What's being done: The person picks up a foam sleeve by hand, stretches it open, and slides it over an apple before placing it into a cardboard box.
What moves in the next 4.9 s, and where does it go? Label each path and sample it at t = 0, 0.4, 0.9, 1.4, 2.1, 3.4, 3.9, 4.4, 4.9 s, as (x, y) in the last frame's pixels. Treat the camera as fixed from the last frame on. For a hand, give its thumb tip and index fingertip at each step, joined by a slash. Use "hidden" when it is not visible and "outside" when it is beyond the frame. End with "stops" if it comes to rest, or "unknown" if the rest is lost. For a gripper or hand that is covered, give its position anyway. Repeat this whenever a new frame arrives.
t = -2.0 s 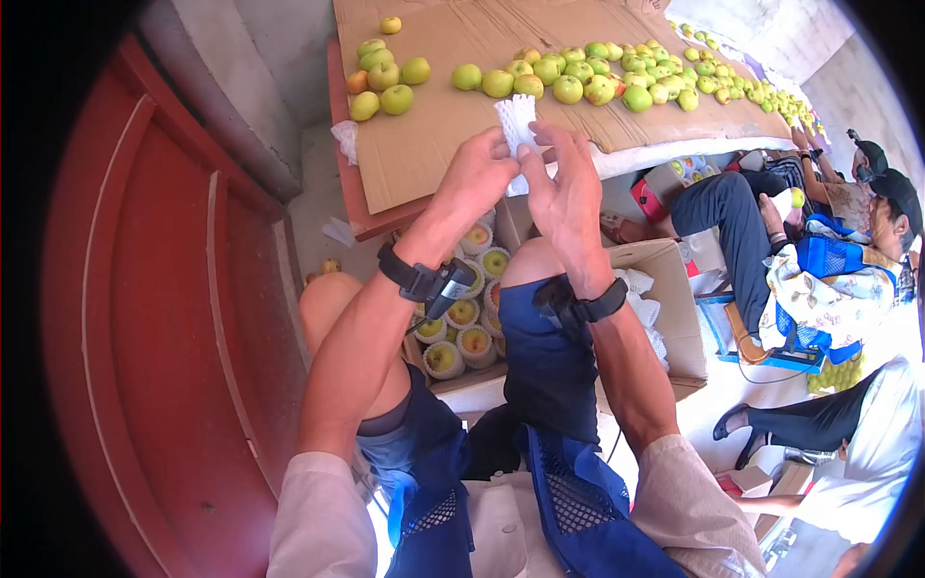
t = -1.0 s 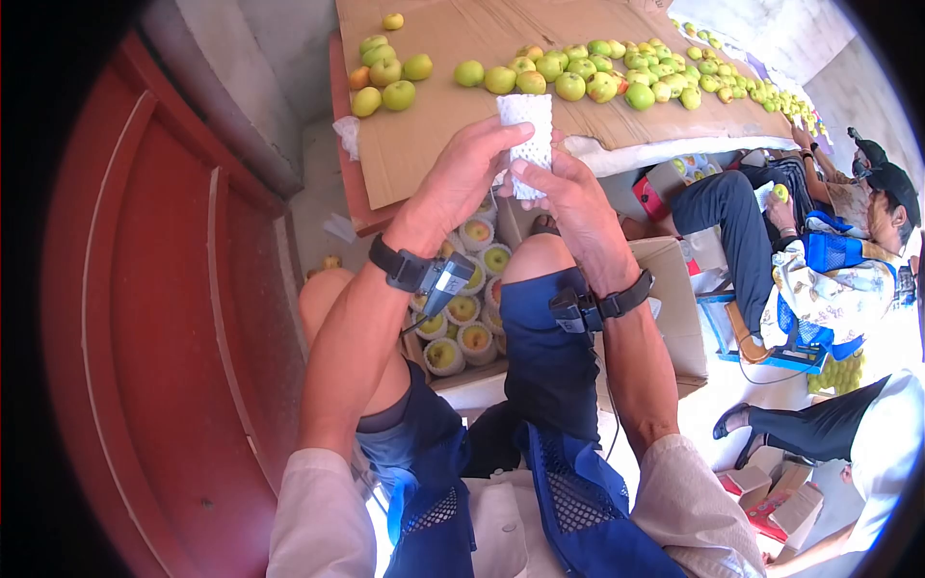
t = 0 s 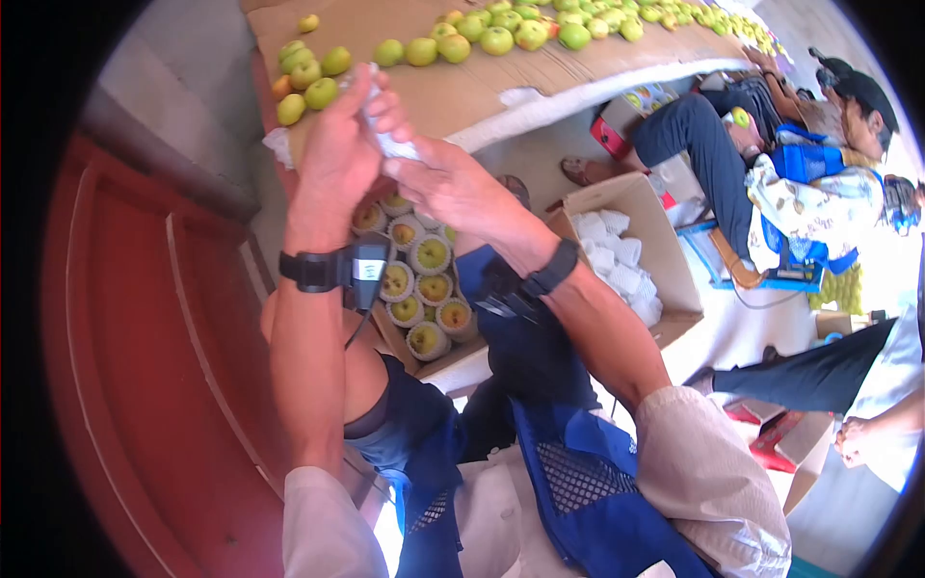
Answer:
white foam net sleeve bunch: (387, 130) (369, 140) (367, 145) (359, 144) (362, 142) (403, 122) (404, 119) (408, 111) (423, 117)
white foam net sleeve: hidden hidden hidden hidden hidden (459, 110) (463, 111) (461, 116) (481, 111)
left hand: (361, 68)/(381, 82) (353, 69)/(365, 85) (334, 63)/(336, 80) (332, 69)/(332, 82) (341, 69)/(346, 78) (448, 110)/(439, 113) (443, 116)/(437, 118) (433, 118)/(429, 118) (440, 121)/(431, 103)
right hand: (387, 163)/(394, 172) (377, 177)/(386, 174) (391, 168)/(401, 161) (606, 211)/(602, 220) (614, 289)/(615, 281) (485, 116)/(496, 107) (488, 97)/(485, 90) (488, 91)/(474, 95) (515, 82)/(488, 81)

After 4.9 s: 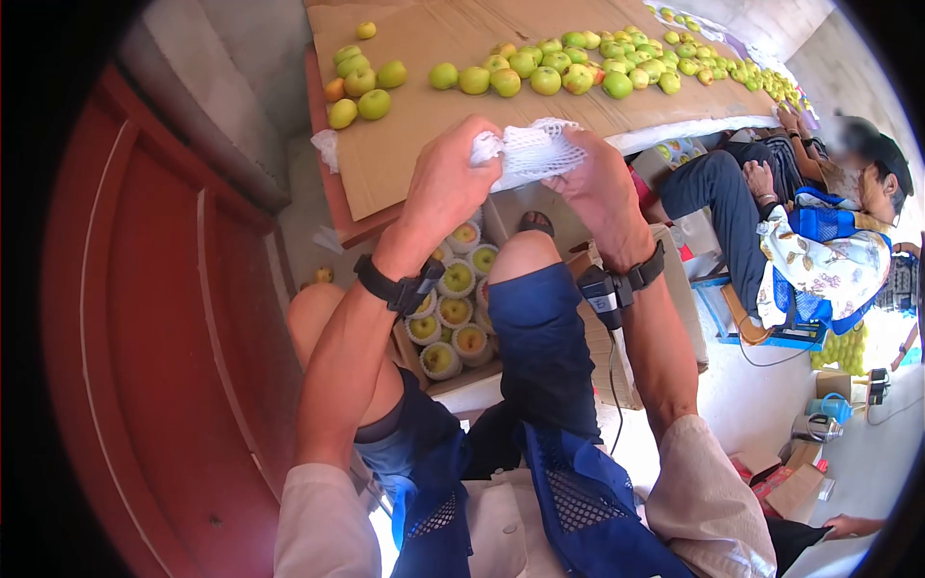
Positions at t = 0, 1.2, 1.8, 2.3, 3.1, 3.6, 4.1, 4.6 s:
white foam net sleeve bunch: (484, 149) (479, 146) (448, 179) (452, 182) (465, 144) (464, 184) (457, 183) (463, 175)
white foam net sleeve: (538, 152) (534, 148) (496, 123) (509, 131) (519, 151) (511, 132) (500, 134) (511, 120)
left hand: (500, 156)/(493, 137) (489, 149)/(492, 133) (466, 130)/(458, 126) (477, 129)/(469, 124) (493, 145)/(485, 132) (508, 150)/(501, 149) (492, 143)/(491, 144) (472, 126)/(483, 126)
right hand: (572, 129)/(546, 124) (559, 124)/(546, 122) (542, 147)/(556, 124) (552, 145)/(535, 136) (528, 160)/(534, 132) (523, 134)/(515, 124) (507, 149)/(524, 127) (516, 152)/(529, 123)

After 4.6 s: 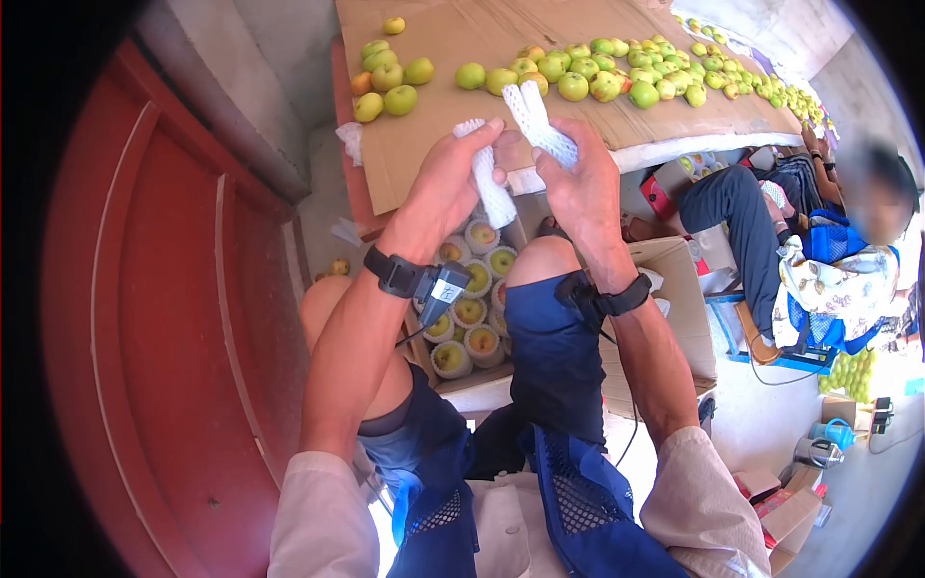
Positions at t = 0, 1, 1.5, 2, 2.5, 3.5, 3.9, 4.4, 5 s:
white foam net sleeve bunch: (487, 176) (491, 158) (488, 149) (477, 150) (451, 169) (459, 167) (469, 177) (491, 175) (447, 162)
white foam net sleeve: (538, 124) (505, 154) hidden hidden hidden hidden hidden hidden hidden
white foam net sleeve: hidden hidden hidden hidden hidden hidden (665, 286) (554, 145) (497, 112)
left hand: (499, 128)/(510, 128) (492, 132)/(501, 122) (487, 112)/(492, 109) (475, 102)/(476, 109) (457, 107)/(444, 112) (470, 113)/(461, 113) (483, 117)/(475, 123) (520, 130)/(517, 135) (471, 119)/(469, 112)
right hand: (541, 156)/(555, 128) (509, 181)/(521, 143) (505, 186)/(513, 164) (478, 192)/(482, 175) (627, 237)/(628, 220) (641, 385)/(635, 375) (675, 300)/(669, 301) (582, 158)/(569, 155) (517, 118)/(520, 118)

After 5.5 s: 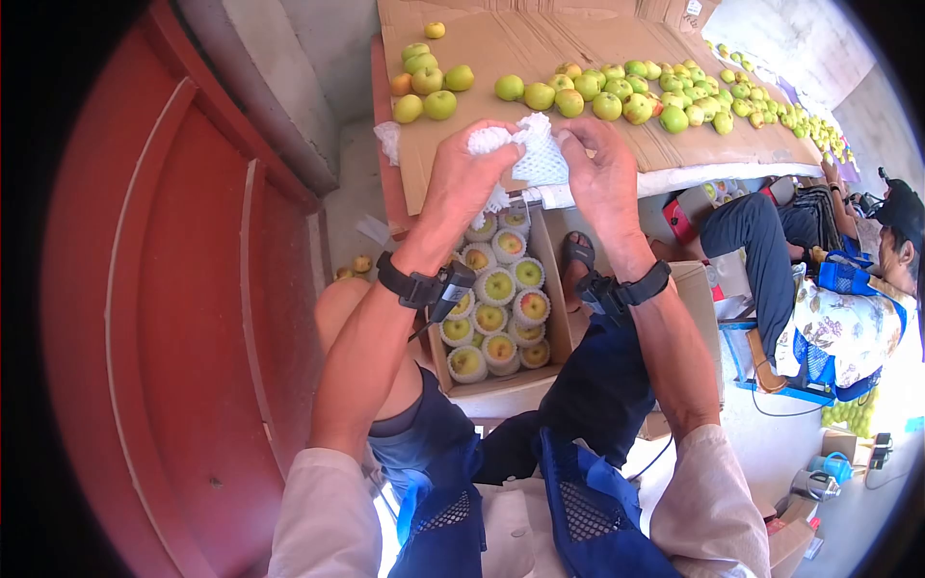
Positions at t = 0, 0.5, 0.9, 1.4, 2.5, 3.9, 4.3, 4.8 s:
white foam net sleeve bunch: (488, 152) (513, 154) (524, 163) (520, 154) (510, 187) (510, 170) (516, 164) (511, 161)
white foam net sleeve: (539, 150) (548, 165) (568, 176) (568, 174) (558, 149) (554, 176) (569, 190) (562, 194)
left hand: (521, 148)/(521, 137) (539, 162)/(543, 152) (541, 174)/(546, 165) (541, 165)/(543, 155) (525, 147)/(532, 137) (530, 160)/(529, 148) (539, 172)/(543, 159) (528, 174)/(536, 161)
right hand: (555, 140)/(560, 130) (560, 159)/(563, 143) (593, 156)/(579, 153) (604, 160)/(587, 159) (593, 168)/(590, 154) (576, 178)/(564, 162) (603, 153)/(577, 156) (586, 185)/(580, 167)

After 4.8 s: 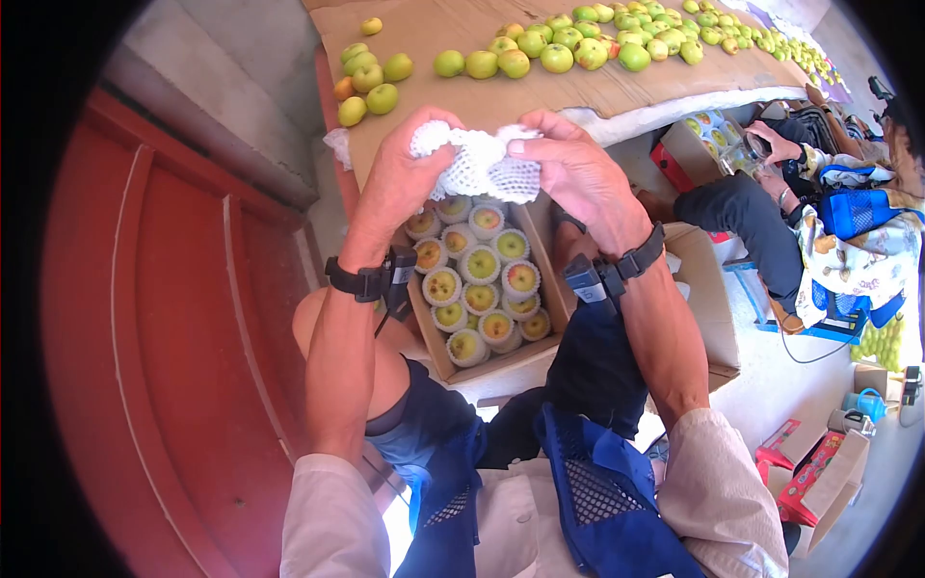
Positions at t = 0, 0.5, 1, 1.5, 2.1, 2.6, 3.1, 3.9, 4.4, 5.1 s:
white foam net sleeve bunch: (431, 143) (427, 141) (418, 141) (428, 170) (445, 170) (447, 172) (444, 158) (455, 163) (450, 163) (440, 171)
white foam net sleeve: (493, 163) (479, 159) (480, 168) (485, 129) (477, 132) (488, 120) (464, 146) hidden hidden hidden
left hand: (452, 151)/(459, 135) (438, 148)/(441, 132) (443, 145)/(444, 130) (453, 127)/(441, 120) (466, 132)/(447, 121) (454, 128)/(456, 117) (452, 125)/(461, 112) (461, 129)/(461, 116) (450, 123)/(449, 118) (427, 125)/(442, 126)
right hand: (514, 147)/(508, 130) (531, 110)/(535, 97) (490, 178)/(483, 165) (494, 135)/(482, 119) (491, 148)/(500, 124) (494, 144)/(503, 120) (459, 168)/(474, 139) (458, 215)/(450, 200) (448, 212)/(451, 206) (440, 216)/(451, 208)

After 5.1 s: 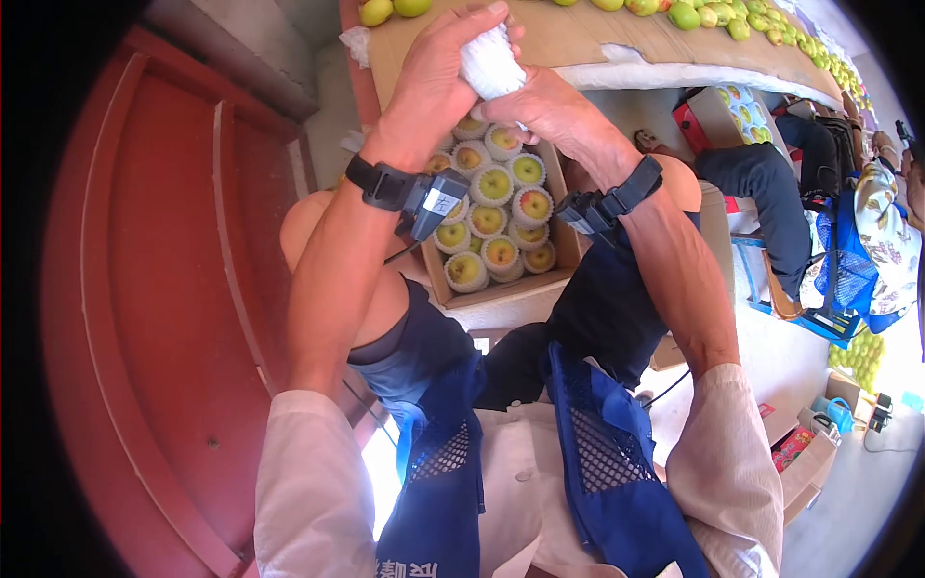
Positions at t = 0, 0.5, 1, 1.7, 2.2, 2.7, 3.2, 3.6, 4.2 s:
white foam net sleeve bunch: (490, 62) (485, 107) (499, 154) (524, 170) (511, 164) (513, 167) (530, 258) (509, 234) (481, 182)
left hand: (490, 10)/(502, 17) (476, 23)/(515, 58) (517, 150)/(543, 145) (557, 182)/(572, 187) (545, 181)/(519, 193) (493, 174)/(491, 150) (529, 232)/(537, 210) (526, 202)/(528, 179) (509, 159)/(492, 143)
right hand: (480, 112)/(491, 106) (525, 91)/(518, 79) (527, 120)/(512, 104) (538, 136)/(530, 119) (524, 131)/(519, 117) (521, 175)/(521, 161) (502, 265)/(531, 287) (518, 208)/(514, 282) (489, 147)/(480, 235)

